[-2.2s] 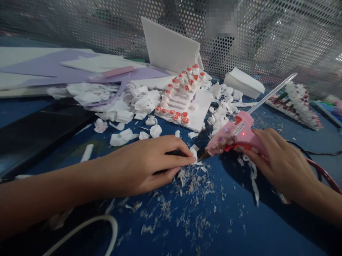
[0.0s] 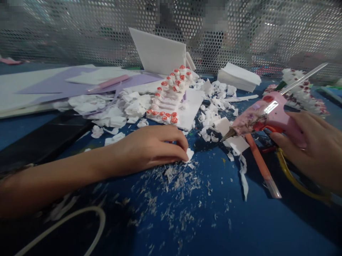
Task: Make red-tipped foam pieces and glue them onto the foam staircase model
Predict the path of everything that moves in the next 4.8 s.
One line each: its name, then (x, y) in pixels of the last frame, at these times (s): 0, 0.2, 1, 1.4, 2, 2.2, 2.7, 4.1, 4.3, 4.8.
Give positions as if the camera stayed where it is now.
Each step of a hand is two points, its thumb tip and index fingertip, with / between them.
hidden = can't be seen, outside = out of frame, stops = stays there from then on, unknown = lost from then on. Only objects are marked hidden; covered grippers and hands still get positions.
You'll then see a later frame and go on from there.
pink hot glue gun: (266, 114) (266, 114) (282, 105) (290, 101) (296, 100) (295, 102) (288, 113) (295, 114) stops
small white foam piece: (189, 155) (190, 155) (195, 157) (195, 157) (190, 160) (189, 158) (190, 142) (198, 158) (198, 159) (198, 161)
left hand: (181, 155)/(187, 162) (181, 158)/(188, 163) (188, 157)/(198, 163) (192, 160)/(194, 163) (188, 159)/(194, 159) (186, 156)/(192, 156) (188, 148)/(190, 142) (195, 165)/(198, 154) (195, 166)/(198, 156) (196, 160)/(198, 156)
right hand: (270, 137)/(278, 120) (272, 136)/(279, 119) (286, 126)/(308, 128) (292, 120)/(314, 124) (296, 117)/(318, 121) (296, 117)/(318, 121) (290, 121)/(301, 124) (205, 164)/(207, 163) (205, 166)/(206, 165) (207, 165)/(205, 167)

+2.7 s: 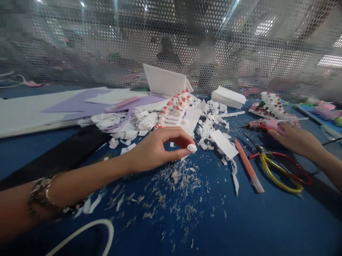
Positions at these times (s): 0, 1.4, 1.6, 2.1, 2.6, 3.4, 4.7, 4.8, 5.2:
small white foam piece: (192, 148) (199, 160) (198, 161) (199, 162) (198, 163) (198, 163) (188, 141) (189, 139) (184, 125)
scissors with yellow and red handles: (271, 161) (271, 161) (271, 161) (271, 161) (271, 161) (271, 161) (277, 155) (271, 153) (239, 140)
left hand: (191, 152)/(192, 148) (197, 164)/(198, 157) (197, 165)/(198, 159) (197, 161)/(198, 159) (189, 143)/(188, 157) (198, 164)/(196, 160) (185, 136)/(186, 148) (185, 134)/(187, 145) (182, 123)/(184, 131)
right hand: (269, 132)/(279, 134) (203, 164)/(205, 163) (203, 166)/(204, 165) (205, 166)/(204, 167) (206, 167)/(205, 167) (204, 168)/(204, 166) (281, 163)/(287, 170) unknown

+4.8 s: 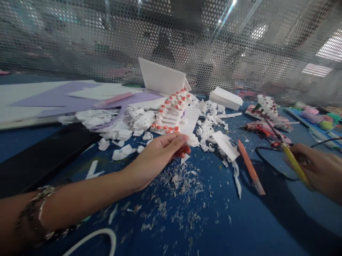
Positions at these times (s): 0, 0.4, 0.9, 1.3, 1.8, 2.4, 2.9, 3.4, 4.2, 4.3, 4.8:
small white foam piece: (192, 140) (189, 126) (187, 124) (186, 130) (185, 128) (186, 128) (187, 129) (189, 137) (192, 173) stops
scissors with yellow and red handles: (271, 155) (245, 143) (223, 155) (218, 159) (219, 159) (219, 157) (221, 158) (218, 161) (247, 140) (244, 149) (249, 169)
left hand: (188, 135)/(189, 146) (186, 124)/(188, 131) (185, 122)/(187, 130) (188, 128)/(190, 133) (188, 127)/(189, 130) (191, 131)/(190, 135) (192, 133)/(188, 137) (195, 139)/(193, 142) (186, 170)/(196, 172) (186, 175)/(199, 175) (192, 176)/(193, 173)

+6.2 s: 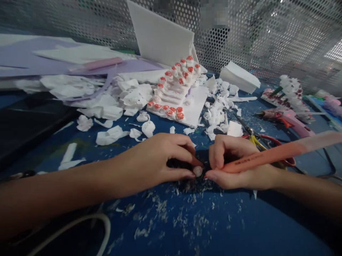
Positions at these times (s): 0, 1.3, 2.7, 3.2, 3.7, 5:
orange-red marker pen: (278, 154) (261, 162) (264, 150) (262, 149) (264, 146) (274, 144)
left hand: (193, 173)/(200, 173) (197, 172)/(198, 175) (198, 172)/(201, 175) (198, 171)/(199, 176) (200, 166)/(195, 177) (200, 164)/(195, 176)
right hand: (210, 180)/(223, 168) (206, 170)/(220, 167) (204, 161)/(220, 163) (203, 163)/(218, 163) (205, 160)/(221, 162) (206, 165)/(223, 166)

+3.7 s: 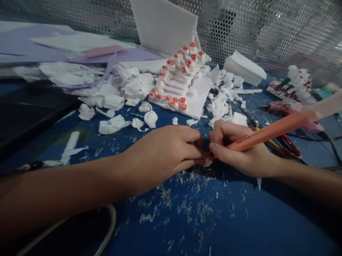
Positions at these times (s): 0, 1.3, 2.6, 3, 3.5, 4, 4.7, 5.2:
orange-red marker pen: (278, 129) (284, 126) (281, 133) (281, 133) (282, 127) (285, 124) (283, 124) (284, 134)
right hand: (210, 149)/(226, 151) (211, 155)/(228, 155) (209, 157)/(229, 160) (210, 149)/(227, 153) (212, 150)/(230, 154) stops

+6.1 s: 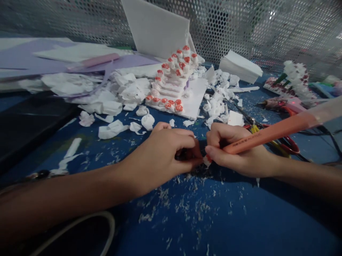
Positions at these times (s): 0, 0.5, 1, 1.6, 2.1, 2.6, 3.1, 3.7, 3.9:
pink hot glue gun: (291, 107) (291, 107) (291, 107) (291, 107) (315, 97) (318, 89) (268, 101) (263, 100) (262, 101)
small white foam piece: (207, 161) (208, 158) (203, 162) (200, 150) (203, 142) (200, 129) (199, 128) (202, 129) (203, 129)
orange-red marker pen: (277, 129) (307, 103) (287, 164) (231, 168) stops
left hand: (199, 160)/(194, 165) (205, 167)/(203, 150) (204, 163)/(205, 161) (201, 154)/(211, 154) (208, 142)/(211, 143) (205, 130)/(205, 127) (198, 129)/(198, 125) (202, 130)/(199, 127) (202, 130)/(200, 127)
right hand: (206, 152)/(225, 155) (228, 120)/(244, 132) (222, 134)/(232, 134) (243, 114)/(237, 120) (307, 108)/(312, 110) (298, 107)/(316, 110) (261, 134)/(269, 116) (258, 133)/(260, 116) (259, 133)/(261, 116)

